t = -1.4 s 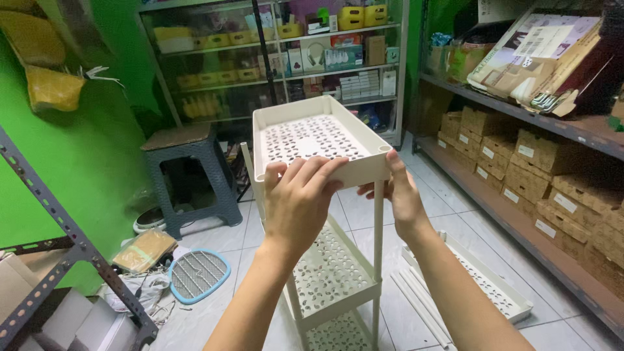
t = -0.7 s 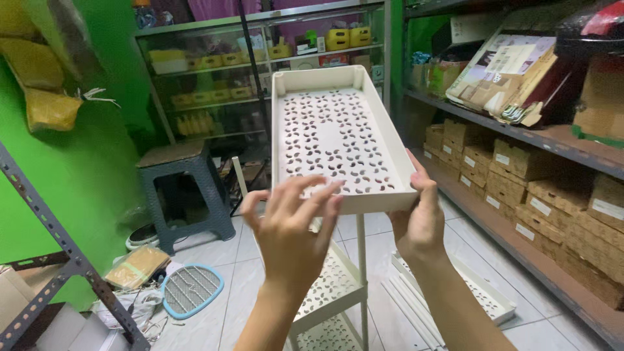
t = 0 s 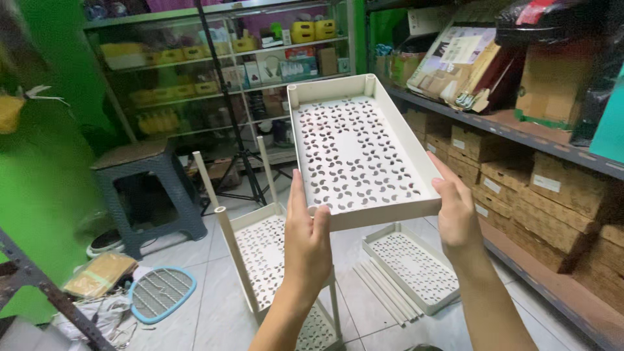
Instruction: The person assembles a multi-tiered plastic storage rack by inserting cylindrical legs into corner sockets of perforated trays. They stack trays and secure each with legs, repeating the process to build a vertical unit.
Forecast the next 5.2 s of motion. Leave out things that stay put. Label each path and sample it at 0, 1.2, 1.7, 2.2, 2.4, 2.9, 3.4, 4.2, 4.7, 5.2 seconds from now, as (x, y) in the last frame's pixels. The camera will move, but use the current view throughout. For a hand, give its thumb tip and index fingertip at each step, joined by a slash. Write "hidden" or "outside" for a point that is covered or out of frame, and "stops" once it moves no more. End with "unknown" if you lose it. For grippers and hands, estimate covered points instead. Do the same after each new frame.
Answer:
white perforated plastic tray: (353, 151) (413, 206) (407, 231) (410, 241) (411, 246) (416, 253) (413, 248) (396, 254) stops
white cylindrical leg: (324, 218) (324, 218) (324, 218) (324, 218) (324, 218) (324, 218) (324, 218) (324, 218) (310, 241) (314, 240)
left hand: (324, 204)/(297, 173) (426, 262)/(415, 256) (420, 272)/(415, 267) (418, 287)/(421, 281) (424, 295)/(427, 286) (436, 309)/(434, 295) (425, 290)/(425, 273) (316, 261)/(313, 248) (309, 301)/(297, 302) (314, 300)/(299, 303)
right hand: (440, 178)/(423, 154) (442, 240)/(444, 232) (435, 278)/(421, 267) (448, 283)/(435, 276) (455, 285)/(441, 279) (457, 292)/(448, 288) (444, 282)/(439, 265) (329, 237)/(323, 223) (309, 251)/(304, 264) (322, 242)/(317, 264)

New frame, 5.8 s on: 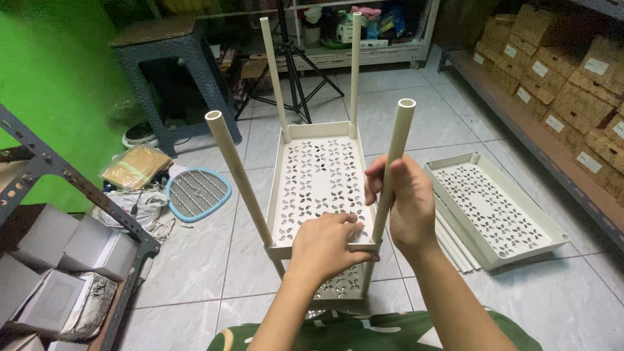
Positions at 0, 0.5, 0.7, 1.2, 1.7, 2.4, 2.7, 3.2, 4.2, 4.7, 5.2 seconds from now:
left hand: (375, 261)/(359, 229) (371, 260)/(354, 244) (371, 258)/(356, 240) (369, 256)/(358, 239) (368, 256)/(358, 238) (362, 252)/(358, 238) (366, 252)/(357, 237) (364, 253)/(359, 240) (363, 256)/(354, 241) (363, 256)/(354, 234) (361, 256)/(354, 240)
right hand: (407, 168)/(374, 178) (417, 144)/(396, 188) (415, 150)/(382, 182) (407, 144)/(392, 185) (396, 164)/(373, 171) (404, 153)/(377, 178) (392, 175)/(371, 186) (398, 158)/(385, 195) (394, 189)/(371, 202) (373, 205)/(369, 197) (394, 184)/(376, 208)

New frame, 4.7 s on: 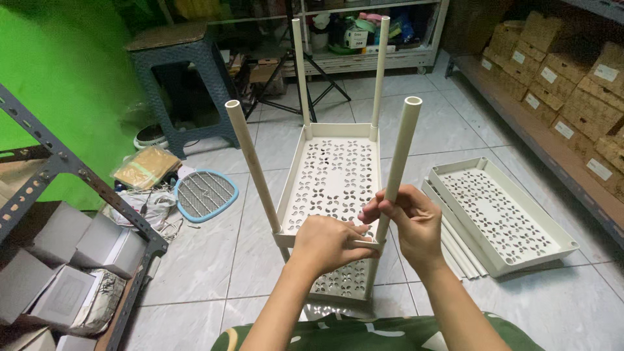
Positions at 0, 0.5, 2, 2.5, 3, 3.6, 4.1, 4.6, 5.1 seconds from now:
white cylindrical leg: (397, 171) (393, 168) (410, 155) (458, 163) (438, 221) (437, 233) (441, 244) stops
white cylindrical leg: (380, 71) (380, 71) (380, 71) (380, 71) (380, 71) (380, 71) (380, 71) (496, 83) (432, 74)
left hand: (373, 257)/(364, 235) (371, 257)/(363, 241) (374, 235)/(368, 226) (452, 236)/(447, 199) (436, 250)/(429, 233) (428, 261)/(421, 241) (383, 249)/(384, 231) (392, 252)/(399, 231) (376, 204)/(371, 169)
right hand: (384, 205)/(380, 197) (405, 186)/(387, 209) (408, 164)/(389, 178) (456, 193)/(439, 175) (435, 236)/(436, 220) (436, 249)/(436, 236) (434, 248)/(438, 234) (421, 235)/(426, 216) (392, 197)/(398, 172)

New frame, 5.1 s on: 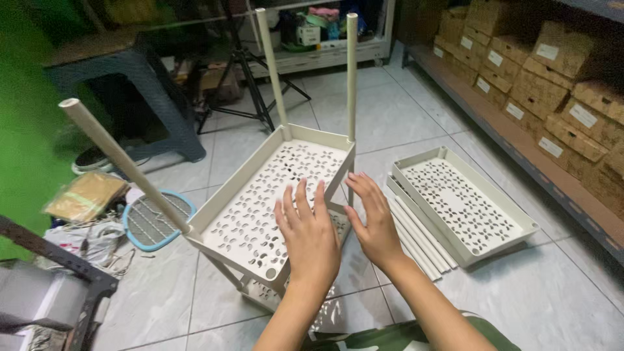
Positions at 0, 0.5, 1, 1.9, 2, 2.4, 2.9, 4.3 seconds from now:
white tiered plastic rack: (271, 203) (261, 217) (250, 223) (236, 230) (245, 225) (246, 224) (247, 223) (244, 229)
white cylindrical leg: (351, 78) (379, 128) (379, 150) (353, 201) (355, 203) (353, 197) (356, 206) (355, 194)
left hand: (327, 221)/(316, 184) (277, 253)/(266, 247) (312, 236)/(298, 244) (300, 243)/(292, 257) (299, 243)/(292, 259) (297, 239)/(291, 256) (297, 245)/(287, 262) (296, 244)/(283, 261)
right hand: (347, 209)/(350, 182) (306, 235)/(318, 223) (320, 247)/(316, 236) (362, 194)/(336, 236) (363, 196)/(341, 240) (343, 220)/(324, 222) (362, 198)/(339, 239) (353, 198)/(326, 235)

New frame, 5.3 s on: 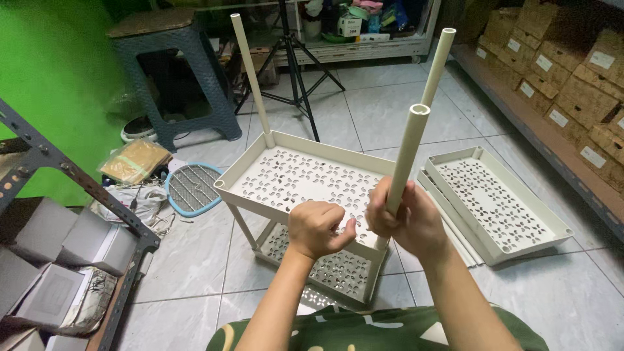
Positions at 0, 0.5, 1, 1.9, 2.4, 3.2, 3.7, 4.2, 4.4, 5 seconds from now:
white cylindrical leg: (400, 177) (399, 179) (400, 174) (399, 169) (398, 171) (396, 168) (394, 168) (397, 167) stops
right hand: (414, 182)/(382, 209) (410, 193)/(386, 204) (410, 190)/(383, 203) (414, 165)/(392, 211) (403, 192)/(383, 209) (408, 176)/(367, 195) (398, 199)/(390, 198) (405, 182)/(387, 208) (400, 183)/(393, 211) (404, 192)/(381, 196)

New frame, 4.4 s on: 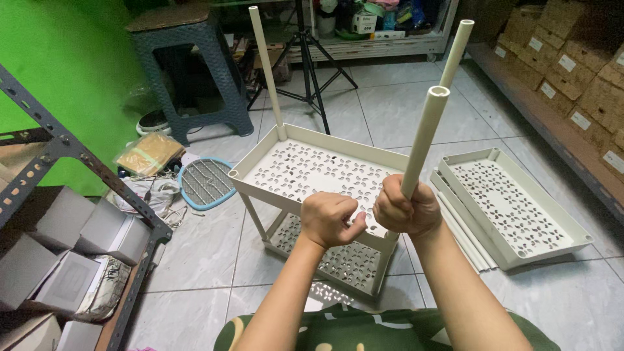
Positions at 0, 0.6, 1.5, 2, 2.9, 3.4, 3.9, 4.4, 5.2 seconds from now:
white cylindrical leg: (415, 163) (414, 160) (386, 142) (479, 135) (432, 232) (436, 230) hidden hidden (469, 242)
left hand: (364, 211)/(344, 221) (363, 209)/(345, 219) (362, 209)/(345, 217) (454, 231)/(451, 203) (437, 252)/(427, 234) (437, 246)/(432, 226) (475, 222)/(474, 191) (435, 220)/(446, 201) (365, 211)/(354, 224)
right hand: (417, 179)/(410, 207) (421, 188)/(397, 191) (401, 171)/(379, 174) (484, 187)/(474, 166) (447, 250)/(435, 231) (448, 251)/(438, 236) (457, 195)/(459, 179) (430, 153)/(425, 134) (404, 147)/(373, 175)

